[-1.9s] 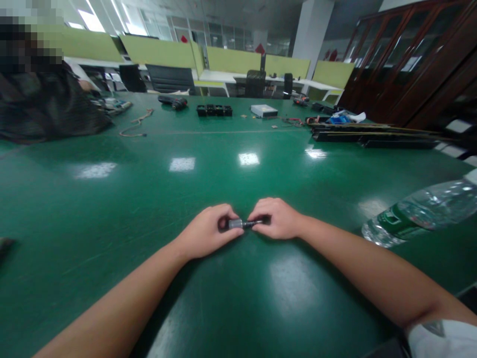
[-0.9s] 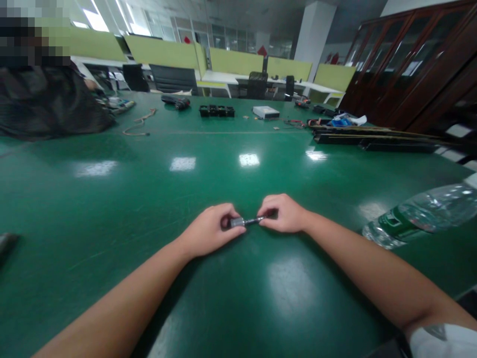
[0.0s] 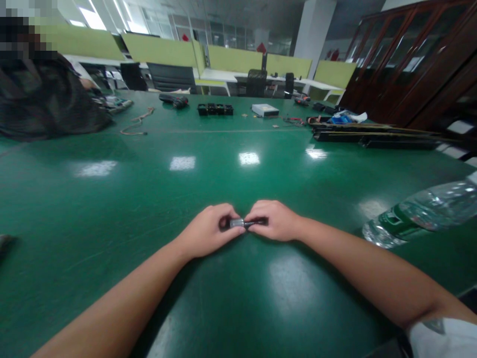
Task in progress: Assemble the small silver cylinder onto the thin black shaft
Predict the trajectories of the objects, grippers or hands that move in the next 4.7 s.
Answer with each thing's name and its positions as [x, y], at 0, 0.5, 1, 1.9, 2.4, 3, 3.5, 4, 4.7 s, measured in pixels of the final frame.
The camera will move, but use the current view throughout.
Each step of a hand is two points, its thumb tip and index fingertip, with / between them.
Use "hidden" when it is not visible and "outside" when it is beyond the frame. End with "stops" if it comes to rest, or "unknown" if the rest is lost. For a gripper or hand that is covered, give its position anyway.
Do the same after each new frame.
slim black cap: [257, 222] [258, 222] [260, 221] [269, 212] [258, 221] stops
right hand: [251, 229]/[245, 226] [254, 229]/[247, 226] [255, 229]/[252, 226] [264, 220]/[263, 219] [252, 231]/[245, 223] [250, 230]/[245, 226] [253, 229]/[246, 225] [252, 229]/[248, 226] [254, 228]/[252, 225]

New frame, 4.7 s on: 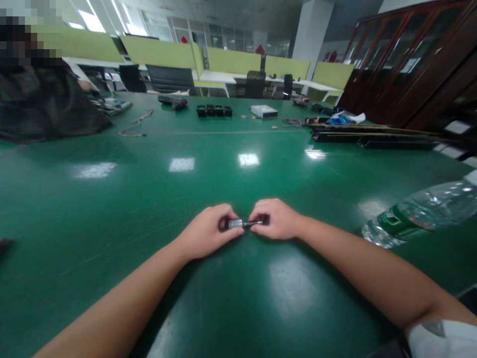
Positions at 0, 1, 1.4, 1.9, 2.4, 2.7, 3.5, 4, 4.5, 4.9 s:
slim black cap: [259, 222] [272, 208] [271, 212] [258, 221] [258, 223] [256, 223] [257, 223] [257, 222] [259, 221] [271, 210]
right hand: [253, 229]/[251, 226] [266, 217]/[265, 214] [264, 221]/[262, 219] [253, 229]/[246, 224] [252, 231]/[245, 227] [250, 232]/[243, 228] [251, 231]/[246, 227] [251, 231]/[249, 227] [254, 228]/[252, 226] [265, 219]/[265, 218]

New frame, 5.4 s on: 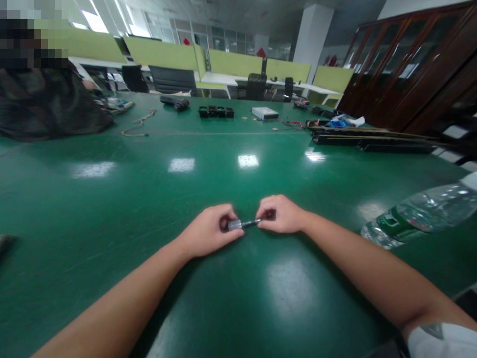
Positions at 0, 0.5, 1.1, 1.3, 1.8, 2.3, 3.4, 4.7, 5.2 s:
slim black cap: [265, 217] [259, 221] [257, 222] [258, 222] [258, 223] [259, 222] [261, 219] [258, 221] [258, 221]
right hand: [259, 226]/[259, 223] [254, 229]/[248, 225] [251, 230]/[244, 226] [251, 230]/[245, 227] [252, 231]/[248, 227] [253, 230]/[252, 226] [255, 230]/[246, 221] stops

